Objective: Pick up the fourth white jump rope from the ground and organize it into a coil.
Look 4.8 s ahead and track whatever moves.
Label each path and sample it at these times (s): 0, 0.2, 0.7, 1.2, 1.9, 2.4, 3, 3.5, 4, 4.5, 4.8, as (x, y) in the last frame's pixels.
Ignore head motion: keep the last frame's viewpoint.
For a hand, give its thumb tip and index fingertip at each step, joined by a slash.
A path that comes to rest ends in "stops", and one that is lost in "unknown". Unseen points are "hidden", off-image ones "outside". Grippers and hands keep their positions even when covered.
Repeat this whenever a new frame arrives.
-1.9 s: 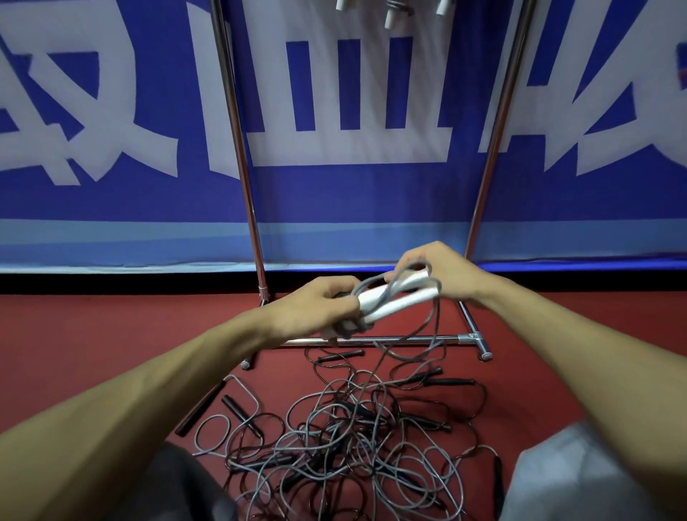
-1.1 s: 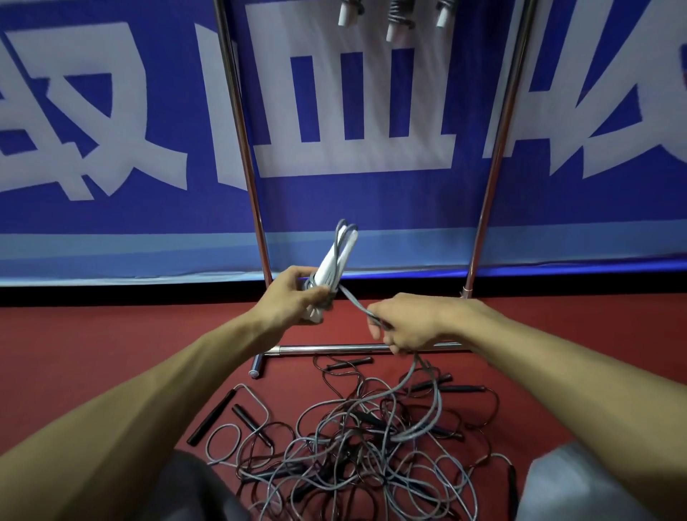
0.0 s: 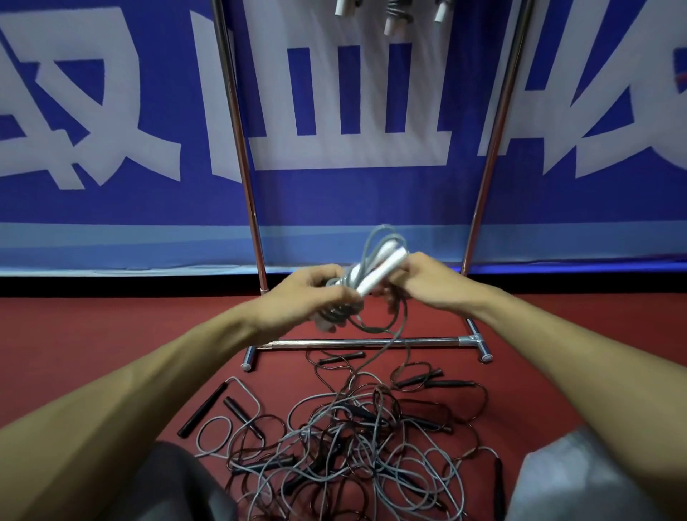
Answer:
white-handled gray jump rope: (360, 284) (340, 261) (309, 254) (347, 318) (349, 323) (336, 264) (291, 264) (354, 347) (379, 303) (332, 270) (310, 268)
left hand: (362, 301)/(359, 297) (343, 259)/(352, 260) (314, 251)/(318, 255) (335, 335)/(346, 304) (343, 338)/(332, 314) (328, 265)/(342, 260) (299, 266)/(290, 272) (344, 365)/(341, 352) (384, 324)/(374, 320) (332, 262)/(339, 253) (315, 250)/(323, 266)
right hand: (377, 270)/(376, 295) (362, 242)/(358, 274) (393, 323)/(385, 319) (352, 304)/(357, 309) (373, 298)/(390, 277) (362, 319)/(380, 314) (352, 307)/(350, 307) (336, 307)/(337, 312) (372, 269)/(387, 281) (369, 264)/(360, 291) (343, 287)/(355, 312)

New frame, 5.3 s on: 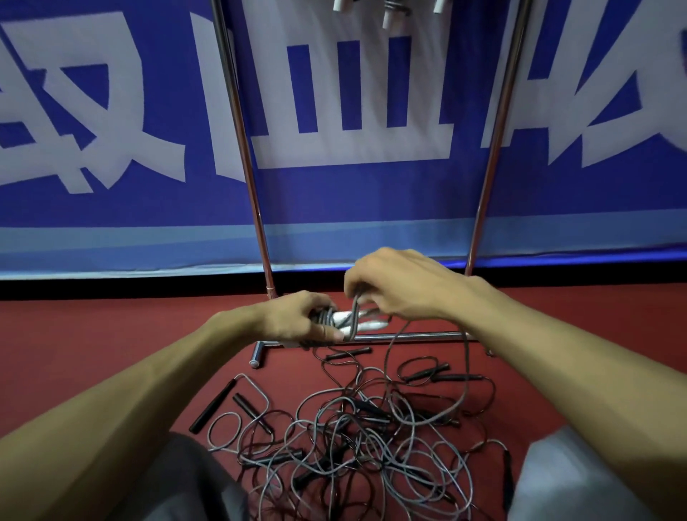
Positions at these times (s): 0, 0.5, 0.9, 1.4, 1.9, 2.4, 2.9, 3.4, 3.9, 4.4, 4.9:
white-handled gray jump rope: (343, 321) (365, 303) (308, 259) (319, 283) (364, 321) (345, 294) (298, 284) (360, 339) (349, 298) (317, 275) (327, 279)
left hand: (344, 339)/(333, 326) (363, 318)/(362, 318) (313, 254)/(317, 252) (319, 303)/(310, 286) (384, 343)/(372, 336) (353, 280)/(369, 288) (305, 267)/(313, 274) (361, 355)/(367, 347) (366, 282)/(368, 288) (319, 251)/(331, 252) (334, 286)/(336, 280)
right hand: (361, 294)/(347, 296) (390, 296)/(398, 307) (365, 294)/(378, 298) (350, 296)/(344, 307) (371, 270)/(362, 269) (377, 291)/(392, 306) (364, 300)/(365, 303) (344, 296)/(347, 291) (375, 270)/(381, 281) (371, 269)/(385, 294) (350, 290)/(357, 300)

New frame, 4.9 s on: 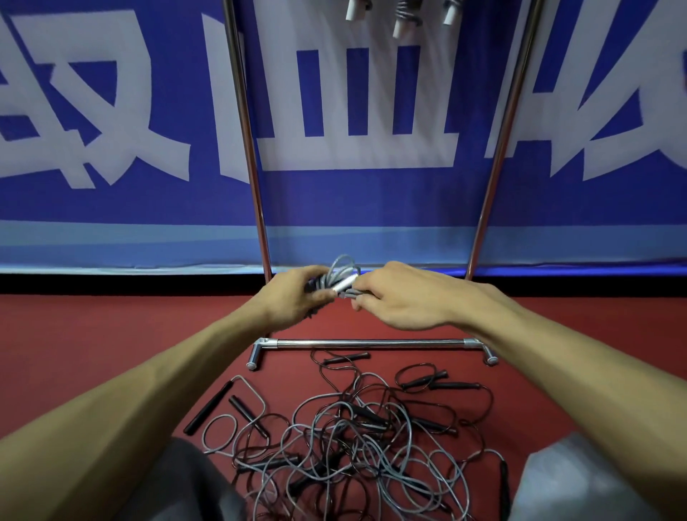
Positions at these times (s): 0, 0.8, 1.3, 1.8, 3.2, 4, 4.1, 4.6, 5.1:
white-handled gray jump rope: (333, 284) (367, 329) (348, 293) (344, 278) (351, 277) (367, 286) (373, 308) (354, 318) (396, 205)
left hand: (339, 291)/(341, 285) (386, 348)/(381, 344) (362, 270)/(368, 245) (350, 247)/(365, 248) (357, 243)/(364, 229) (372, 289)/(375, 284) (373, 305)/(374, 310) (364, 287)/(381, 300) (407, 128)/(413, 148)
right hand: (356, 295)/(362, 306) (356, 285)/(377, 277) (373, 279)/(389, 301) (391, 223)/(404, 211) (387, 227)/(382, 226) (378, 286)/(381, 268) (376, 296)/(386, 289) (376, 240)/(382, 240) (395, 83)/(405, 80)

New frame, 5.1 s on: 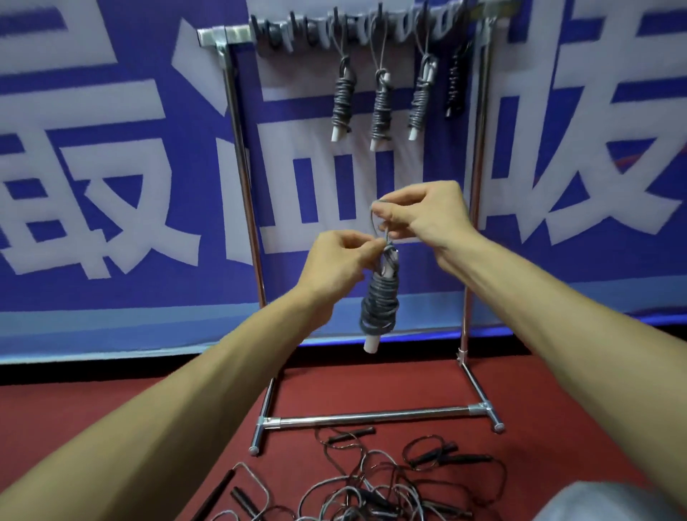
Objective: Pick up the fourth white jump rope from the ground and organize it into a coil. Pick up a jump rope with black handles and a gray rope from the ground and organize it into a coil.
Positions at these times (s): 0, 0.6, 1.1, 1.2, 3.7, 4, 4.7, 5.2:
white-handled gray jump rope: (380, 299) (319, 148) (296, 77) (290, 70) hidden hidden hidden hidden
black-handled gray jump rope: hidden hidden hidden hidden hidden (494, 512) (345, 324) (295, 342)
left hand: (383, 239)/(389, 254) (313, 70)/(323, 82) (285, 15)/(292, 24) (282, 7)/(290, 14) (438, 485)/(448, 491) (431, 453)/(442, 458) (347, 341)/(342, 348) (303, 325)/(304, 335)
right hand: (370, 208)/(378, 205) (329, 63)/(326, 43) (292, 11)/(293, 3) (295, 9)/outside unknown

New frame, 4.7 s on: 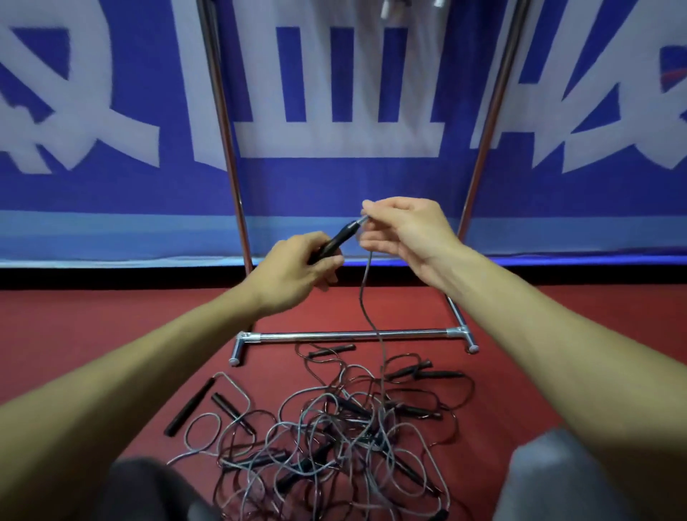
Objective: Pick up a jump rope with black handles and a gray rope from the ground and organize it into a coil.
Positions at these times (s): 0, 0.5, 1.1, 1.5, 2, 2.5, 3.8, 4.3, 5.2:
black-handled gray jump rope: (337, 241) (276, 254) (315, 313) (341, 312) (291, 259) (320, 313) (303, 301) (325, 310) (294, 290)
left hand: (342, 257)/(335, 265) (287, 237)/(289, 249) (337, 313)/(341, 305) (361, 314)/(357, 327) (303, 226)/(314, 241) (341, 311)/(352, 311) (318, 292)/(333, 285) (354, 297)/(362, 306) (323, 273)/(321, 286)
right hand: (363, 208)/(365, 216) (326, 304)/(317, 298) (355, 228)/(348, 227) (380, 214)/(374, 224) (344, 318)/(334, 311) (365, 221)/(358, 225) (355, 253)/(344, 251) (398, 202)/(391, 216) (353, 306)/(342, 310)

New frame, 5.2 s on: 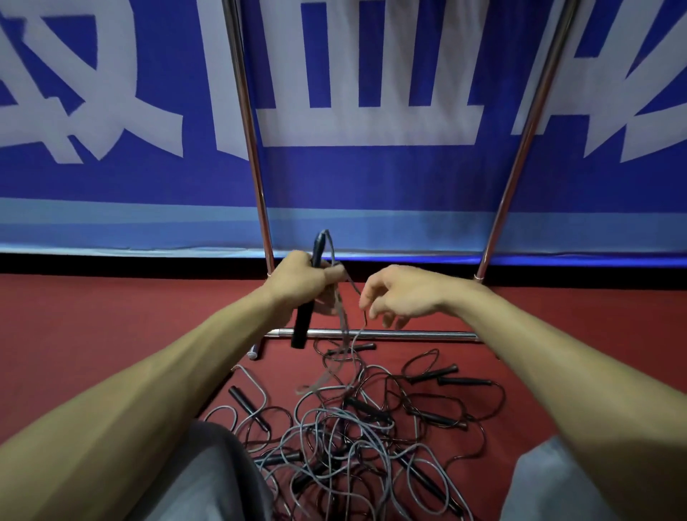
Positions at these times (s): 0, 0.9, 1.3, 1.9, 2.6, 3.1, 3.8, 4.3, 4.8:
black-handled gray jump rope: (311, 288) (316, 300) (349, 314) (326, 284) (303, 281) (343, 318) (330, 276) (309, 256) (305, 242)
left hand: (343, 270)/(341, 284) (348, 281)/(359, 286) (386, 310)/(385, 319) (359, 253)/(360, 262) (332, 252)/(344, 251) (385, 312)/(397, 321) (357, 243)/(359, 258) (325, 209)/(328, 222) (311, 197)/(314, 203)
right hand: (375, 308)/(363, 312) (400, 205)/(391, 217) (446, 198)/(431, 205) (374, 310)/(366, 310) (371, 256)/(368, 264) (444, 197)/(439, 198) (372, 310)/(375, 310) (424, 334)/(430, 338) (361, 324)/(354, 308)

